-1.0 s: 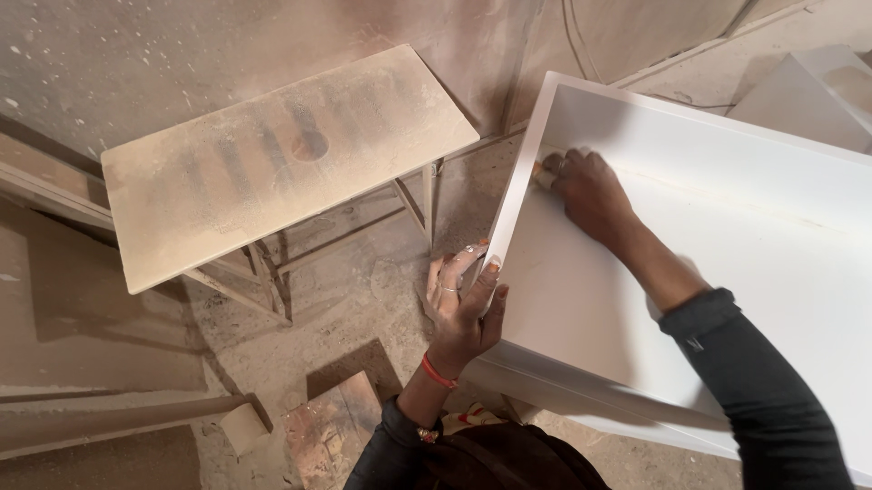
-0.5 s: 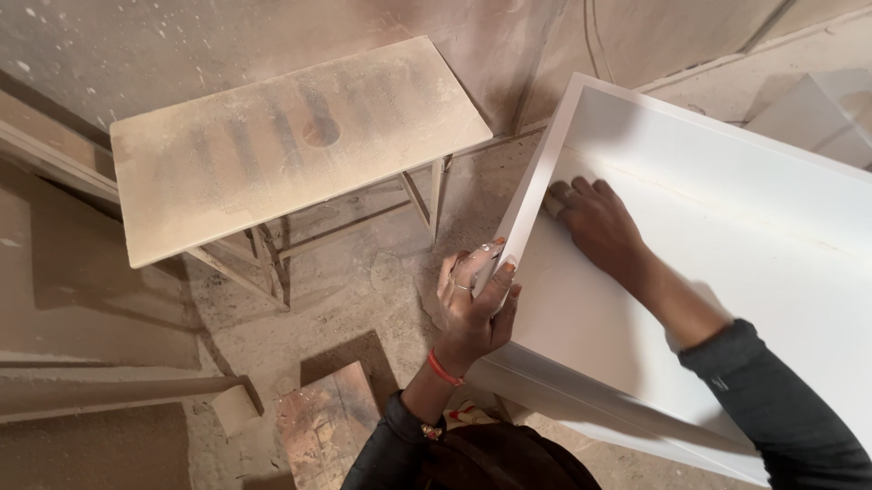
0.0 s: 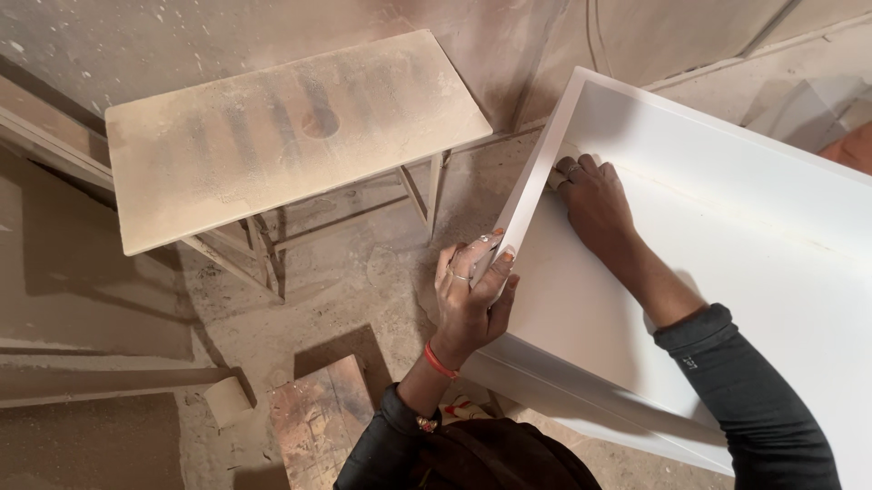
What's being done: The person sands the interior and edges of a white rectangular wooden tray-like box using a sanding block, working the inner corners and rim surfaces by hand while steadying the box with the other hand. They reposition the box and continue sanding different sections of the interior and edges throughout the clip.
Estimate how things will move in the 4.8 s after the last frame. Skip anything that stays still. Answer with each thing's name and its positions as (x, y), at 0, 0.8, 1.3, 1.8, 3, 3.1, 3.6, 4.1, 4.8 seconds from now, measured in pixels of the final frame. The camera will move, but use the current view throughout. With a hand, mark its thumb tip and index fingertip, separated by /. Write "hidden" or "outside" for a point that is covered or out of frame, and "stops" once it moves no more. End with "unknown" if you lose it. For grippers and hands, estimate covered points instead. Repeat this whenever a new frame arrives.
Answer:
small yellowish sanding block: (559, 177) (568, 166) (572, 160) (569, 149) (557, 149) (555, 155) (624, 190) (586, 174) (559, 161)
left hand: (512, 274)/(510, 253) (517, 277)/(515, 257) (517, 276)/(515, 256) (507, 276)/(505, 255) (496, 277)/(493, 256) (493, 278)/(490, 258) (487, 283)/(481, 262) stops
right hand: (568, 200)/(552, 185) (578, 178)/(561, 164) (590, 179)/(561, 163) (583, 174)/(553, 150) (564, 165)/(549, 150) (564, 171)/(554, 162) (636, 208)/(630, 197) (603, 186)/(582, 181) (580, 172)/(556, 164)

